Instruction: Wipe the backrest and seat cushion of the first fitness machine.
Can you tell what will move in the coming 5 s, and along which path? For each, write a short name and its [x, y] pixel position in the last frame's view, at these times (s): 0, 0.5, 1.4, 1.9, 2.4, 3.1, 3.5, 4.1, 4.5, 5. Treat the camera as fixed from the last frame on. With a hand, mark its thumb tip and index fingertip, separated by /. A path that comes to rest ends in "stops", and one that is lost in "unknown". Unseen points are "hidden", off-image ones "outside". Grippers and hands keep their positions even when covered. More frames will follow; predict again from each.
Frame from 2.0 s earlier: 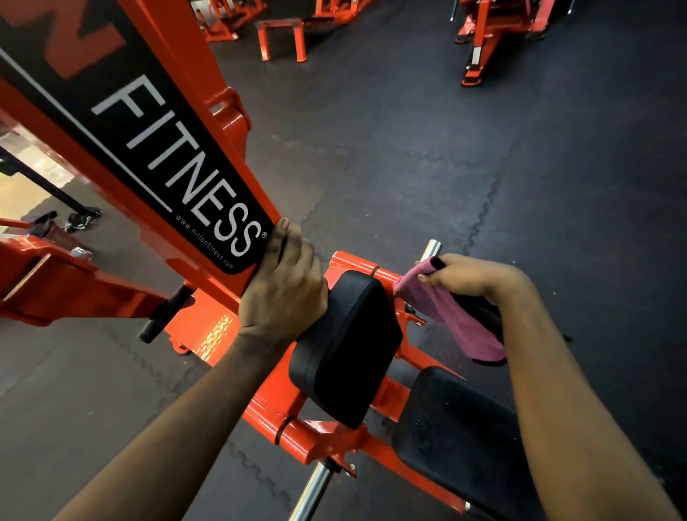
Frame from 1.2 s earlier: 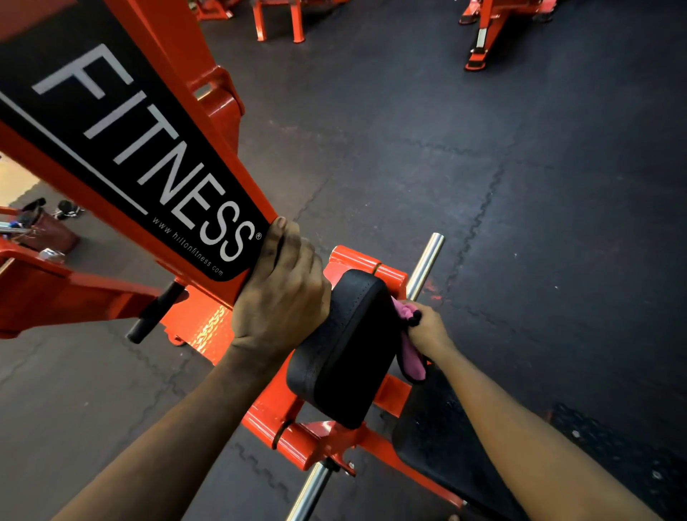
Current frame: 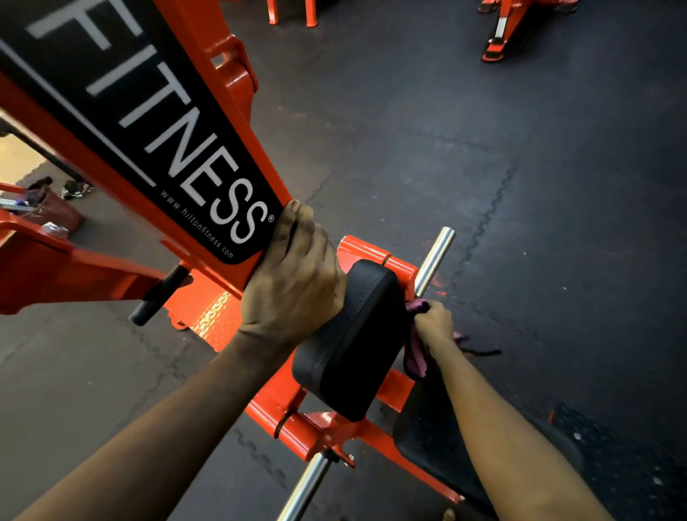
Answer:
pink cloth with black trim: [416, 338] [409, 315] outside [321, 414] [317, 397] [331, 403] [335, 391] [345, 406] [347, 413] [352, 411]
left hand: [329, 253]/[307, 230] [331, 275]/[329, 253] [228, 500]/[253, 470] [344, 368]/[291, 345] [355, 344]/[313, 330] [328, 364]/[294, 348] [313, 387]/[285, 373] [337, 373]/[283, 371] [360, 415]/[303, 400] [340, 413]/[295, 390]
right hand: [418, 317]/[407, 309] [423, 303]/[400, 278] outside [387, 453]/[360, 433] [374, 283]/[369, 251] [370, 284]/[360, 261] stops

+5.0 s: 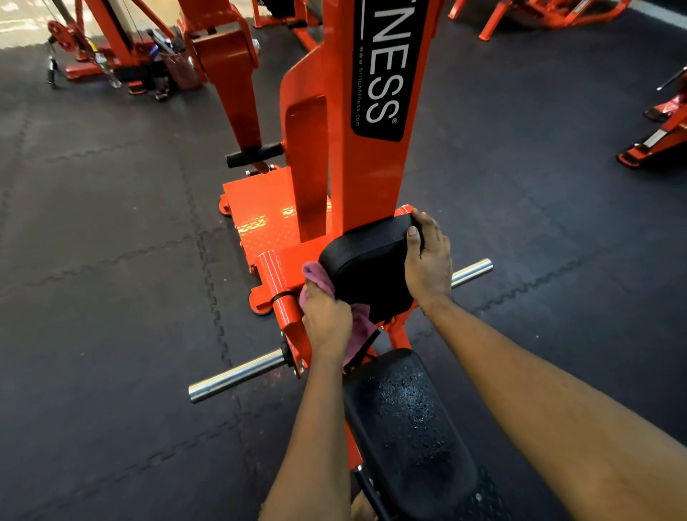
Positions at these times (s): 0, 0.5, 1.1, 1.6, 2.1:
pink cloth with black trim: [339, 314] [343, 330] [345, 352] [341, 353] [338, 303]
left hand: [331, 308]/[309, 274] [341, 337]/[310, 303] [337, 354]/[328, 337] [333, 358]/[328, 336] [329, 294]/[327, 247]

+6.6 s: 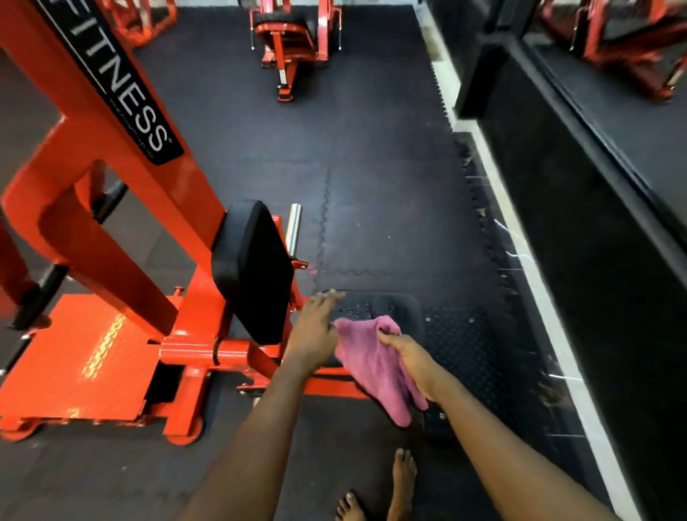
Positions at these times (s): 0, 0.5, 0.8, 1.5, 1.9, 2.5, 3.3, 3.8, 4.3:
pink cloth with black trim: [378, 363] [430, 363] [454, 315] [408, 330] [410, 337] [404, 309] [401, 307] [400, 345] [393, 305]
left hand: [327, 328]/[339, 299] [354, 359]/[348, 344] [336, 361]/[332, 353] [323, 339]/[320, 338] [322, 334]/[319, 334] [324, 330]/[323, 333] [322, 330]/[321, 331] stops
right hand: [376, 330]/[370, 337] [473, 326]/[453, 338] [437, 318]/[436, 310] [395, 341]/[397, 321] [386, 343]/[390, 318] [385, 304]/[388, 297] [381, 302]/[386, 295] [374, 357]/[371, 333] [365, 302]/[372, 294]

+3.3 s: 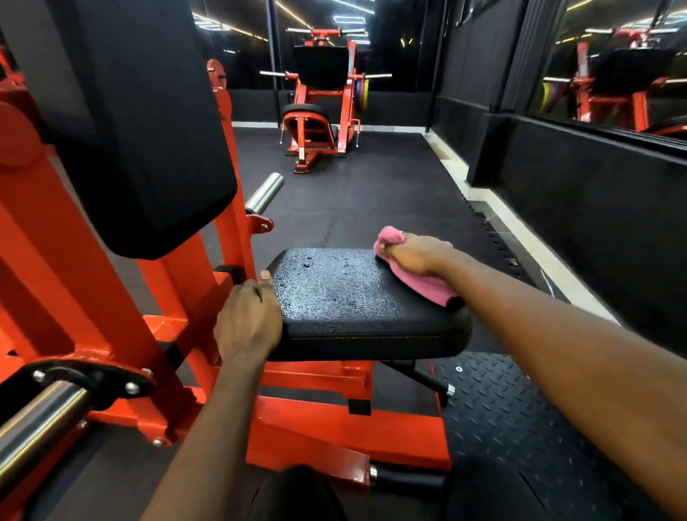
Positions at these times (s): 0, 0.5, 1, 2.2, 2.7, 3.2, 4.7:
pink cloth with black trim: [415, 270] [415, 298] [401, 264] [412, 273] [399, 304] [364, 271] [394, 271]
right hand: [379, 247]/[390, 258] [356, 319]/[355, 282] [350, 246]/[366, 255] [361, 252]/[374, 250] [353, 307]/[345, 275] [309, 265]/[323, 250] [341, 258]/[354, 259]

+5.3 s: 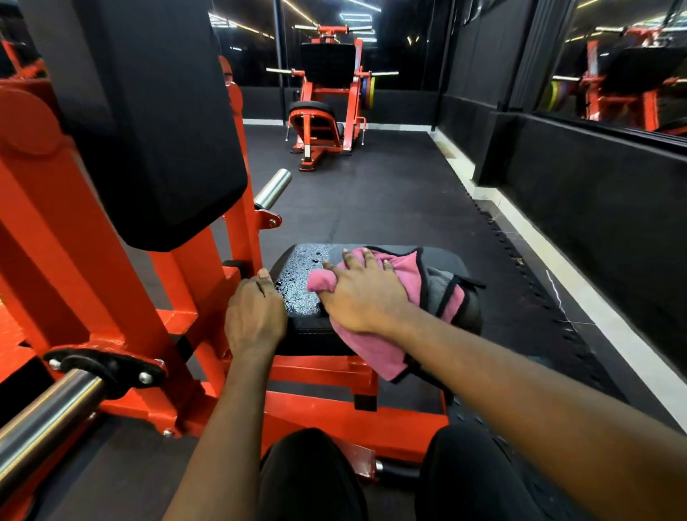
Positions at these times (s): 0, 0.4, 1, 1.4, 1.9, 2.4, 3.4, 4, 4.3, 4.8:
pink cloth with black trim: [389, 301] [429, 270] [384, 280] [368, 283] [425, 264] [393, 297] [427, 277] [430, 284] [407, 287] [394, 267]
right hand: [323, 284]/[330, 258] [395, 246]/[397, 241] [327, 261]/[327, 269] [309, 274]/[318, 287] [388, 240]/[394, 250] [334, 283]/[338, 285] [443, 210]/[448, 201] [375, 259]/[387, 244] [333, 280]/[346, 256] [352, 259]/[352, 252]

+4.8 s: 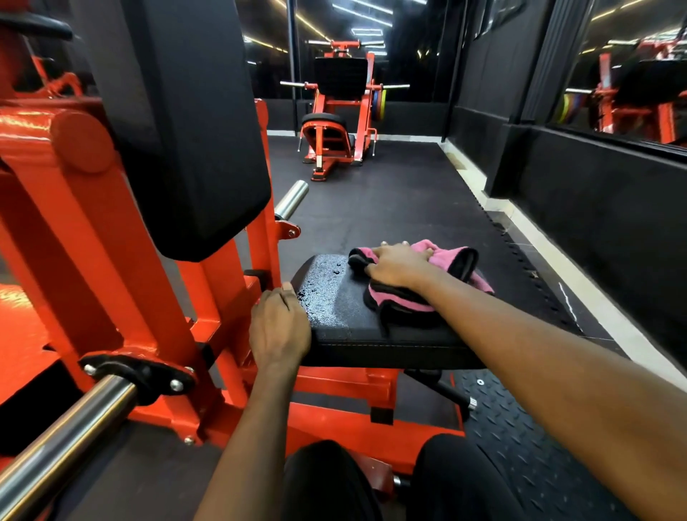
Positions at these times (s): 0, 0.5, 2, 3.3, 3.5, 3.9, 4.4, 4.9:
pink cloth with black trim: [414, 279] [401, 306] [305, 328] [323, 272] [338, 261] [309, 298] [316, 295] [319, 283]
left hand: [281, 284]/[288, 301] [257, 255]/[283, 280] [343, 310]/[320, 280] [367, 268]/[367, 254] [359, 261]/[369, 248] [333, 300]/[348, 272] [327, 292]/[326, 274] [334, 271]/[324, 274]
right hand: [372, 271]/[371, 263] [345, 262]/[353, 268] [452, 276]/[459, 259] [453, 277]/[458, 262] [456, 276]/[459, 264] [452, 277]/[457, 264] [457, 279]/[461, 264] [458, 278]/[459, 266]

